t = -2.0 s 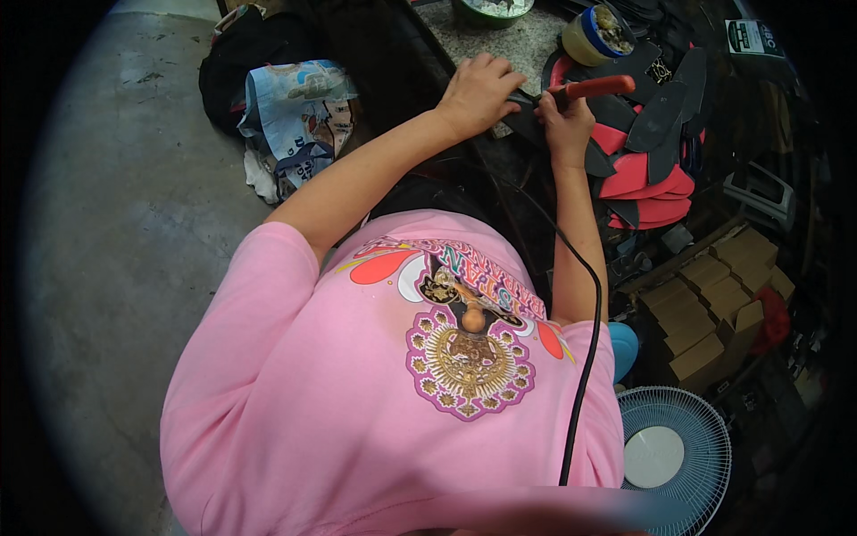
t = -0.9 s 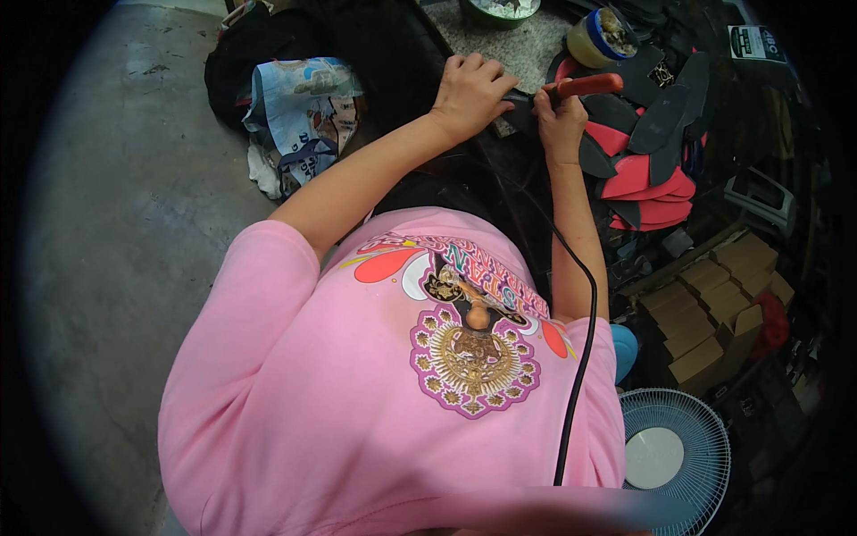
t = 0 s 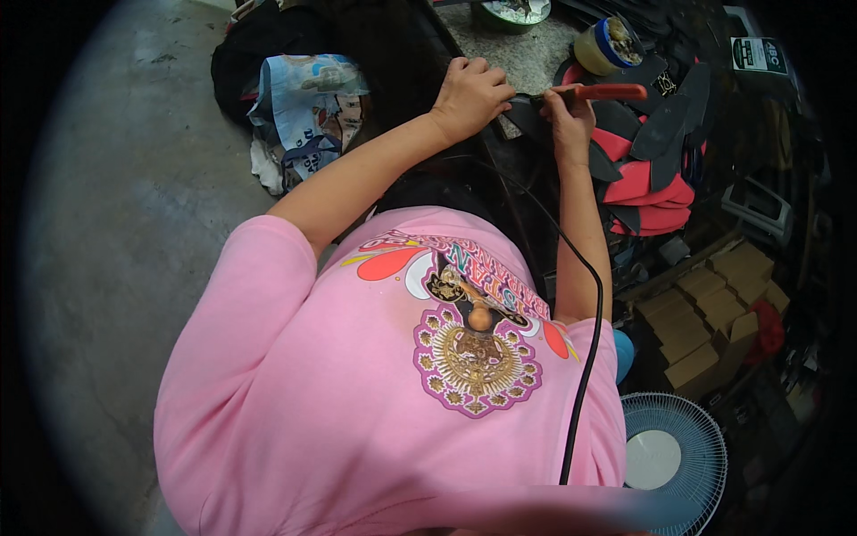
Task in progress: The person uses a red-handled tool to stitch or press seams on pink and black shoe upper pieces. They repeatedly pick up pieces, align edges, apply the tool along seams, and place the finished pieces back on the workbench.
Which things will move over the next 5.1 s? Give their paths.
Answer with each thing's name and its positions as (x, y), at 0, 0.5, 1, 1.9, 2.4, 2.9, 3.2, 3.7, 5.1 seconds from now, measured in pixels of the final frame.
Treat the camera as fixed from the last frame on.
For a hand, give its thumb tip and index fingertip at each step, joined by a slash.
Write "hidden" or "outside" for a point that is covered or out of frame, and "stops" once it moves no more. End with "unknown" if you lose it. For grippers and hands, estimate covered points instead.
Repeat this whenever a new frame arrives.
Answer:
red-handled tool: (587, 91) (584, 90) (575, 89) (594, 87) (653, 150) stops
black shoe upper piece: (525, 115) (526, 115) (520, 114) (527, 116) (590, 149) (636, 217) (624, 211) (627, 248) (614, 249)
left hand: (506, 107)/(509, 94) (506, 106)/(507, 99) (499, 103)/(502, 96) (500, 101)/(500, 92) (558, 99)/(564, 100) (669, 182)/(675, 170) (657, 186)/(654, 173) (662, 186)/(663, 185) (647, 189)/(638, 196)
right hand: (547, 89)/(550, 88) (541, 87)/(546, 88) (533, 87)/(537, 88) (550, 90)/(551, 89) (639, 150)/(655, 143) (682, 200)/(683, 200) (679, 207)/(674, 197) (679, 203)/(667, 195) (652, 201)/(639, 195)

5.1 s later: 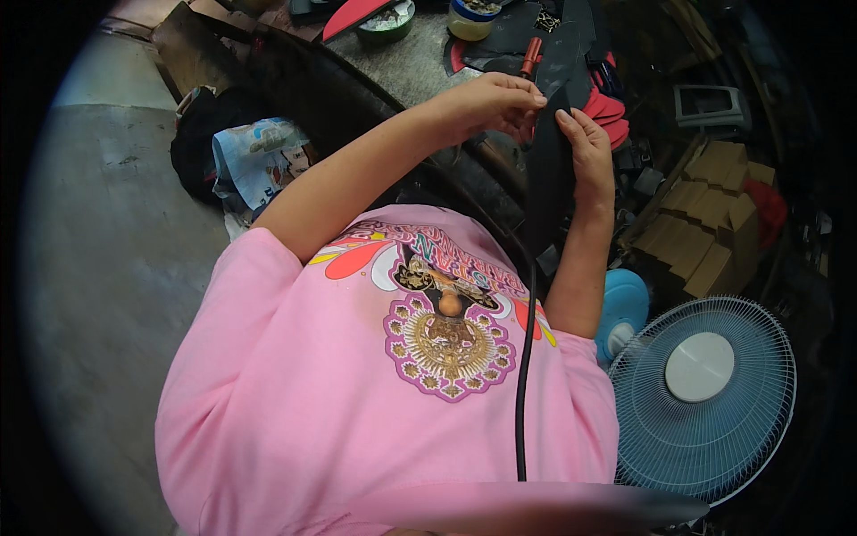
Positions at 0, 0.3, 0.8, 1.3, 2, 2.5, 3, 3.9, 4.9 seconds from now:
black shoe upper piece: (548, 172) (541, 166) (537, 166) (534, 167) (522, 168) (518, 168) (519, 166) (524, 142) (517, 134)
left hand: (544, 100)/(542, 112) (534, 95)/(537, 107) (526, 101)/(527, 113) (526, 108)/(523, 116) (515, 121)/(521, 125) (516, 118)/(520, 126) (518, 121)/(517, 131) (515, 113)/(516, 103) (523, 105)/(521, 95)
right hand: (560, 111)/(547, 113) (554, 108)/(541, 108) (549, 108)/(537, 110) (551, 108)/(538, 110) (547, 118)/(534, 118) (540, 116)/(531, 120) (544, 114)/(533, 117) (552, 120)/(551, 105) (548, 117)/(546, 105)

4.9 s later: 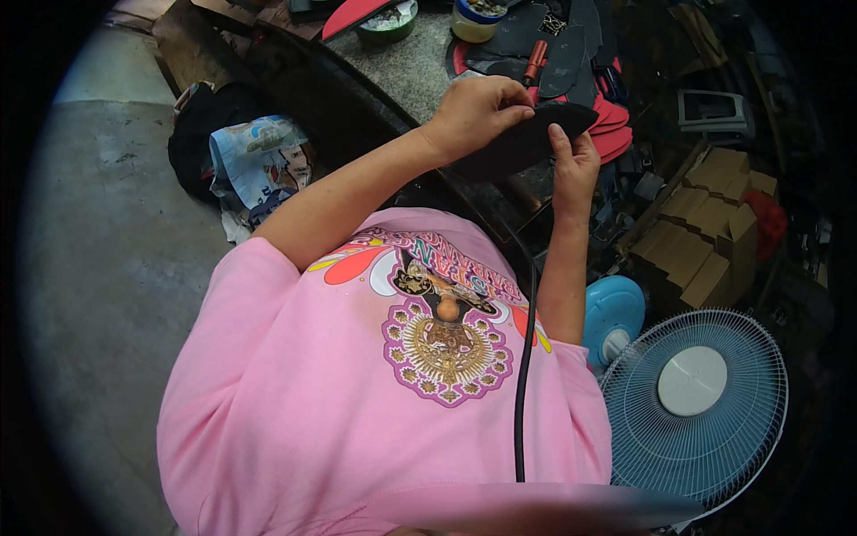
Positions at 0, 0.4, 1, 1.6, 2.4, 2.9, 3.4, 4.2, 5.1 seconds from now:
black shoe upper piece: (520, 142) (519, 141) (518, 147) (519, 153) (512, 154) (508, 157) (510, 158) (518, 164) (501, 161)
left hand: (527, 113)/(525, 101) (528, 111)/(529, 98) (528, 118)/(524, 108) (530, 119)/(526, 108) (526, 120)/(527, 108) (529, 121)/(526, 113) (528, 125)/(523, 117) (534, 125)/(528, 130) (520, 125)/(516, 116)
right hand: (553, 125)/(550, 113) (551, 124)/(550, 113) (554, 126)/(541, 117) (562, 127)/(551, 136) (550, 128)/(541, 132) (545, 127)/(538, 133) (546, 127)/(540, 131) (543, 129)/(534, 138) (534, 130)/(529, 136)

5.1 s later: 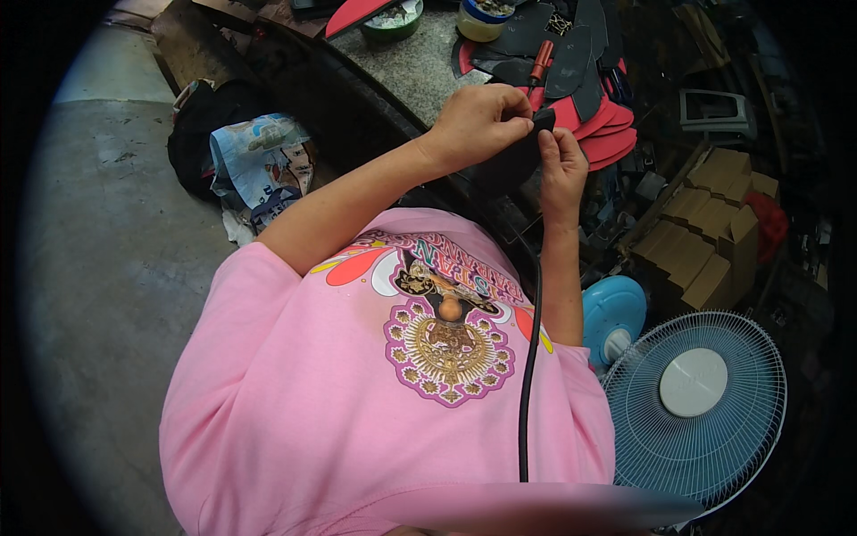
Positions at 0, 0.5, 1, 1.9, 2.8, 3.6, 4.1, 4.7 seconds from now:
black shoe upper piece: (508, 162) (507, 163) (503, 164) (502, 165) (489, 139) (429, 93) (432, 93) (438, 86)
left hand: (527, 127)/(523, 117) (531, 121)/(528, 111) (529, 118)/(528, 113) (525, 120)/(523, 114) (498, 127)/(497, 119) (437, 75)/(424, 71) (426, 73)/(419, 71) (432, 67)/(427, 63)
right hand: (541, 131)/(536, 137) (540, 130)/(535, 137) (535, 130)/(530, 139) (526, 132)/(522, 140) (549, 111)/(542, 109) (502, 173)/(511, 159) (496, 179)/(509, 161) (509, 178)/(527, 159)

